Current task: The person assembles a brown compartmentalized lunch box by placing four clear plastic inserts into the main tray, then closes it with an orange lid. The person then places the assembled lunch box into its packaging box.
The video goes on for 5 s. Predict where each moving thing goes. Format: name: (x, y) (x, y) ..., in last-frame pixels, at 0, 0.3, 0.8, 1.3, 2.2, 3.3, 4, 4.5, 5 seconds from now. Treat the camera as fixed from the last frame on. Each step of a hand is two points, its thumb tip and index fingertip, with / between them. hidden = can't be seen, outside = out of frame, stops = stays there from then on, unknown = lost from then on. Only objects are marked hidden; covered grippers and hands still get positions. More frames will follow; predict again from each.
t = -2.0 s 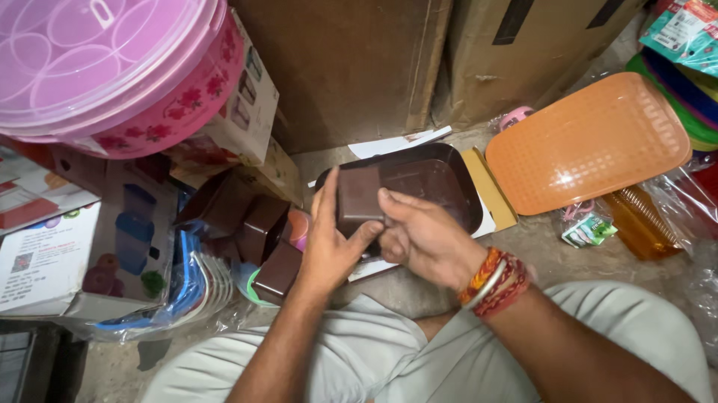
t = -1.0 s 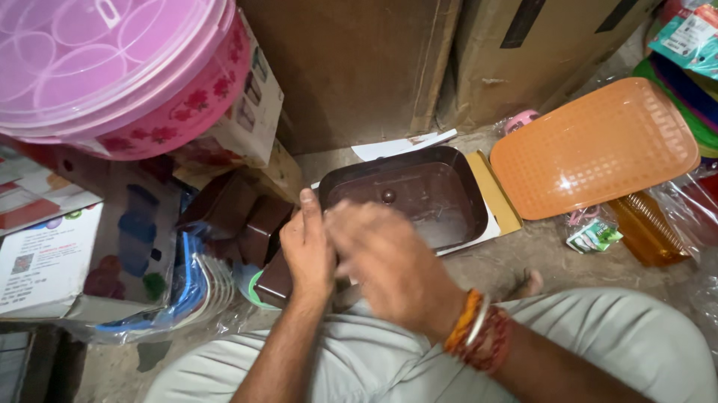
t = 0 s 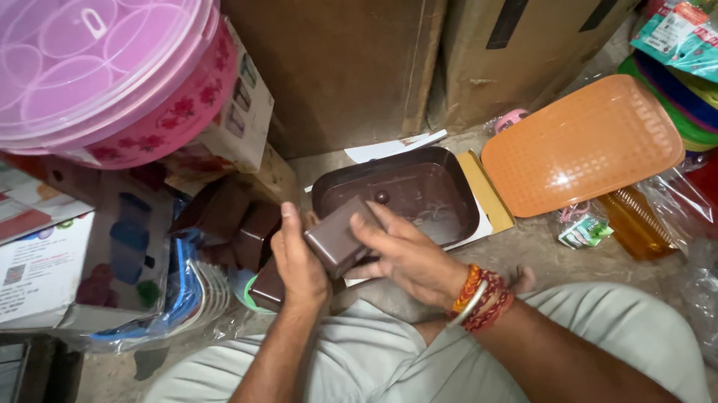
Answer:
small brown square plastic insert: (342, 236) (363, 219) (340, 237) (358, 225) (394, 235) (367, 235) (406, 229) (357, 209) (379, 211)
left hand: (283, 207)/(322, 230) (328, 207)/(355, 219) (296, 202)/(326, 227) (346, 213)/(364, 211) (379, 229)/(393, 230) (307, 201)/(336, 238) (432, 276)/(385, 193) (387, 242)/(327, 184) (398, 253)/(357, 183)
right hand: (365, 214)/(351, 207) (353, 241)/(373, 171) (341, 273)/(351, 203) (380, 242)/(369, 191) (407, 180)/(380, 194) (400, 185)/(365, 217) (436, 154)/(397, 170) (396, 204)/(379, 205) (395, 232)/(394, 211)

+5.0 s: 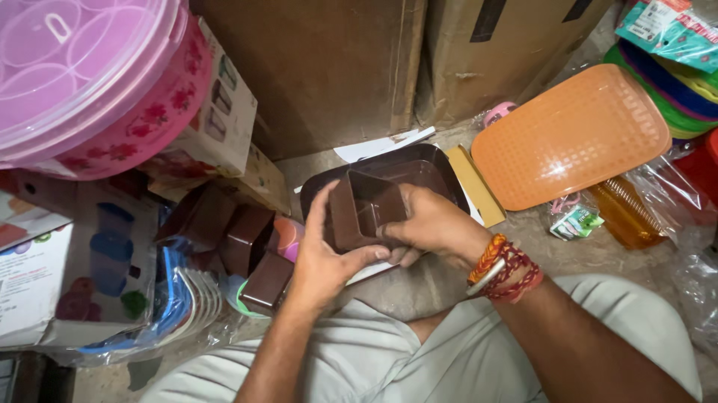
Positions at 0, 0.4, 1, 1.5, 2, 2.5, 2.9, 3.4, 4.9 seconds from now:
small brown square plastic insert: (367, 212) (361, 234) (329, 217) (349, 199) (333, 212) (334, 204) (329, 211) (333, 210) (321, 208)
left hand: (386, 254)/(343, 184) (346, 234)/(357, 201) (297, 202)/(319, 178) (345, 227)/(331, 175) (298, 197)/(332, 188) (315, 199)/(336, 182) (292, 195)/(332, 188) (291, 185)/(336, 185) (285, 197)/(327, 192)
right hand: (384, 232)/(383, 210) (379, 212)/(403, 220) (354, 274)/(330, 233) (342, 238)/(328, 225) (358, 256)/(351, 242) (334, 258)/(317, 221) (347, 260)/(333, 230) (388, 224)/(356, 181) (357, 248)/(354, 175)

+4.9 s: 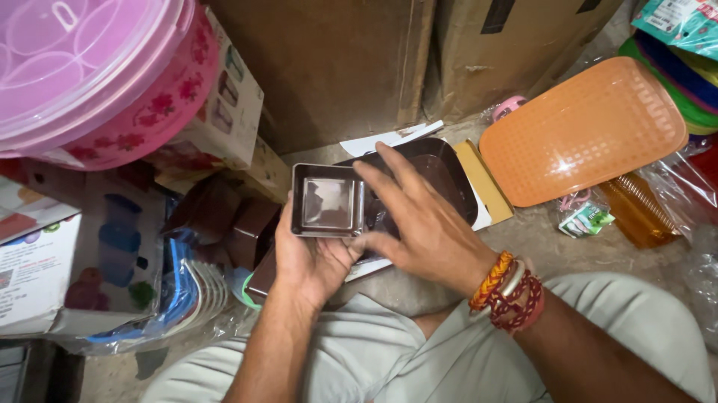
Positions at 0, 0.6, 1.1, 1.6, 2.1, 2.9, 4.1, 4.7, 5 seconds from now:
small brown square plastic insert: (328, 201) (336, 205) (207, 211) (171, 202) stops
left hand: (291, 190)/(333, 186) (303, 195)/(310, 166) (233, 229)/(175, 168) (310, 209)/(294, 186) (356, 226)/(346, 198) (366, 223)/(366, 226) (282, 228)/(286, 232) (300, 230)/(295, 228) (293, 202)/(286, 196)
right hand: (364, 242)/(361, 168) (352, 257)/(354, 216) (369, 206)/(369, 169) (393, 202)/(370, 183) (386, 214)/(382, 203) (385, 210)/(371, 203) (379, 212)/(378, 198) (391, 266)/(393, 256) (382, 258)/(385, 260)

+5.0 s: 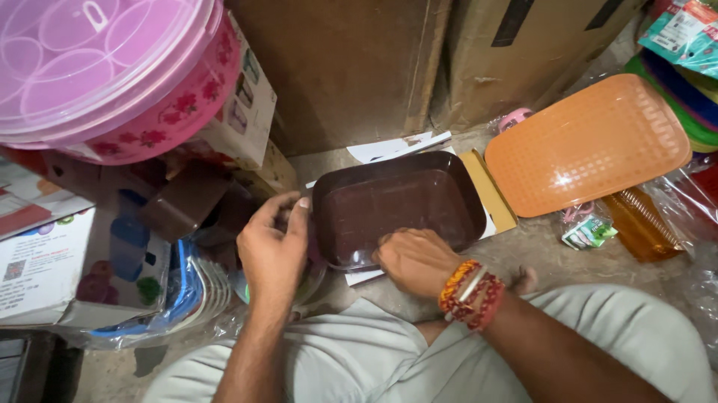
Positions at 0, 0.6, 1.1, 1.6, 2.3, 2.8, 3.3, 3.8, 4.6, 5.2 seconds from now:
brown rectangular lunch box tray: (398, 210) (391, 188) (403, 193) (386, 176) (353, 127) (410, 195) (414, 202) (409, 203) (376, 191) (375, 145)
left hand: (304, 204)/(296, 197) (314, 199)/(320, 184) (320, 199)/(329, 182) (322, 196)/(316, 171) (346, 212)/(331, 179) (343, 197)/(343, 173) (353, 199)/(354, 174) (360, 201)/(355, 175) (327, 190)/(318, 168) (339, 215)/(317, 177)
right hand: (388, 263)/(391, 265) (381, 247)/(372, 221) (337, 254)/(328, 216) (351, 260)/(339, 238) (355, 251)/(350, 234) (403, 199)/(402, 146) (399, 201)/(398, 138) (380, 254)/(362, 194) (370, 306)/(371, 281) (349, 264)/(351, 253)

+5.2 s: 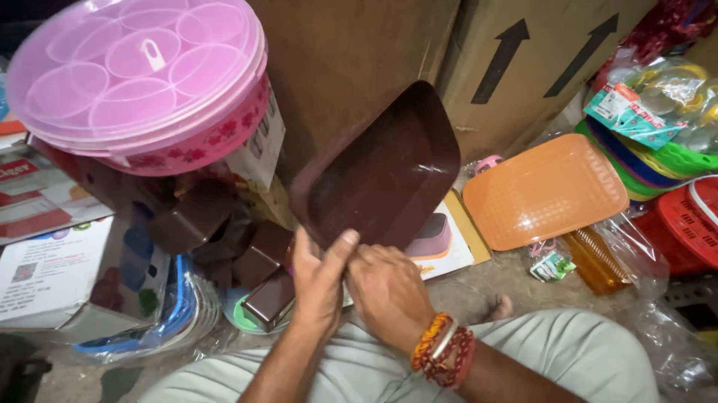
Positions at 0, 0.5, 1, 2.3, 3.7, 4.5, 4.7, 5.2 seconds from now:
brown rectangular lunch box tray: (378, 176) (387, 200) (386, 198) (400, 225) (392, 219) (367, 189) (343, 195) (355, 203)
left hand: (347, 233)/(325, 200) (338, 222)/(324, 193) (327, 216)/(322, 192) (344, 226)/(342, 203) (326, 223)/(314, 198) (357, 232)/(337, 207) (324, 219)/(313, 199) (327, 224)/(321, 204)
right hand: (351, 279)/(352, 270) (426, 255)/(423, 227) (435, 231)/(430, 206) (414, 220)/(421, 223) (421, 274)/(421, 263) (356, 273)/(360, 277) (368, 316)/(363, 279) (380, 333)/(384, 242)

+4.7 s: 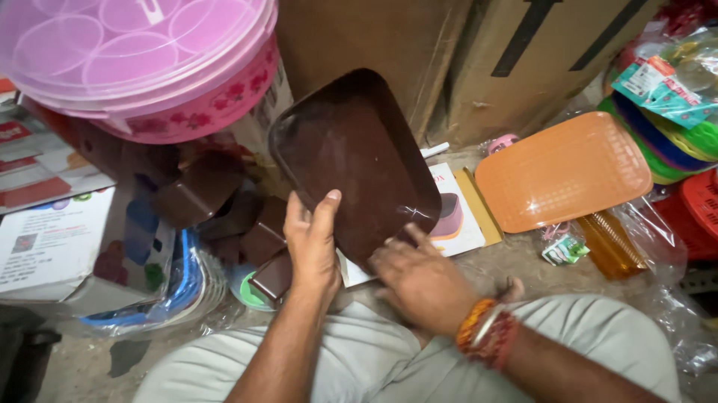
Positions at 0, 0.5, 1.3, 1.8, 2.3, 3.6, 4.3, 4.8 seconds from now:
brown rectangular lunch box tray: (356, 170) (367, 179) (379, 187) (405, 179) (412, 190) (410, 192) (431, 180) (412, 164)
left hand: (335, 195)/(323, 174) (338, 200)/(331, 180) (349, 200)/(343, 181) (343, 195)/(348, 164) (313, 191)/(327, 184) (338, 181)/(337, 211) (356, 185)/(359, 189) (337, 142)/(353, 177)
right hand: (379, 296)/(374, 258) (390, 312)/(395, 221) (384, 306)/(373, 280) (416, 292)/(414, 284) (378, 303)/(400, 276) (410, 237)/(417, 173) (468, 188)/(482, 119) (385, 207)/(365, 144)

